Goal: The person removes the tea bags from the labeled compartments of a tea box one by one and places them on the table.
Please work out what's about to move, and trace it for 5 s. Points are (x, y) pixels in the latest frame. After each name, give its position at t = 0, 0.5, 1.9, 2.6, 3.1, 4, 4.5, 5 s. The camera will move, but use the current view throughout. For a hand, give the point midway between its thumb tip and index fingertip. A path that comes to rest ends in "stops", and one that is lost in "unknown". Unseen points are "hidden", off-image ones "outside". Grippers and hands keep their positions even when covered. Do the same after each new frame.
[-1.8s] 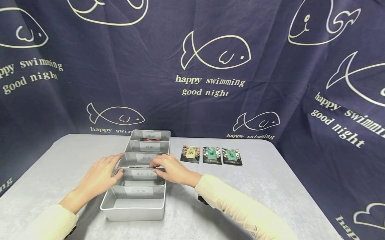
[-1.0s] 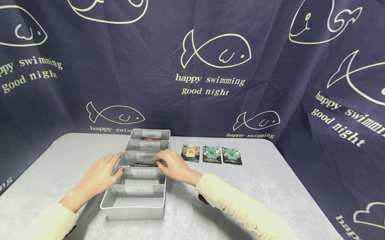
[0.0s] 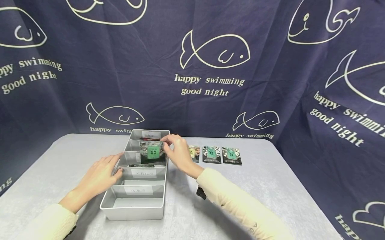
green tea bag: (153, 153) (168, 145) (234, 152) (251, 154) (252, 155) stops
right hand: (167, 143) (182, 135) (248, 144) (265, 145) (265, 147) (263, 146) (246, 146) (228, 150)

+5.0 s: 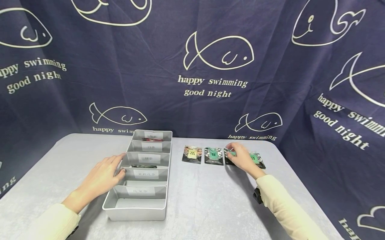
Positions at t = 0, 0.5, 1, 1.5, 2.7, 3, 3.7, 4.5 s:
right hand: (231, 151) (213, 156) (197, 159) (180, 162) (156, 168) (156, 169) (156, 168) (160, 156)

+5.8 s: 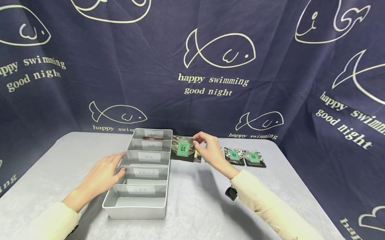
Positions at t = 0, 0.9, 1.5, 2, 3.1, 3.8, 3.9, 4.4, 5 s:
green tea bag: (183, 149) (189, 170) (188, 172) stops
right hand: (197, 141) (201, 163) (202, 164) (202, 163) (179, 150) (163, 150) stops

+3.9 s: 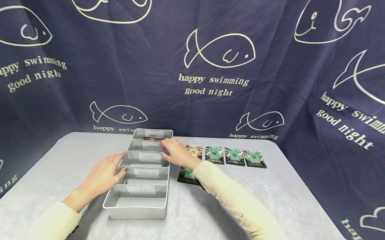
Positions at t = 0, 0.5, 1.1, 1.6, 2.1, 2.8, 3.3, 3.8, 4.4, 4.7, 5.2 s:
white and black tea bag: hidden hidden hidden (152, 149) (152, 146) (158, 138) (177, 142) (198, 154) (210, 169) (213, 171) (213, 172)
right hand: (163, 151) (161, 153) (161, 152) (163, 149) (165, 143) (172, 132) (192, 135) (211, 148) (223, 162) (226, 165) (225, 164)

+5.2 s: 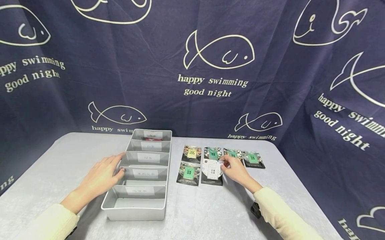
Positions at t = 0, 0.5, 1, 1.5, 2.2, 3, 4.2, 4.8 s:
right hand: (224, 165) (224, 166) (222, 159) (210, 155) (186, 150) (168, 140) (163, 142) (165, 142)

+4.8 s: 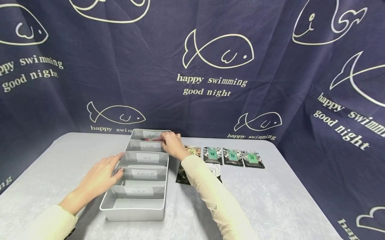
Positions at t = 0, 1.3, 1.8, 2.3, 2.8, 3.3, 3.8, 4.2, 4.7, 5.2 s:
red tea bag: (152, 139) (156, 135) (159, 129) (173, 130) (192, 142) (214, 154) (227, 164) (234, 170) (235, 174) (235, 176)
right hand: (164, 142) (168, 132) (173, 123) (186, 122) (206, 133) (227, 146) (242, 156) (248, 162) (248, 164) (249, 168)

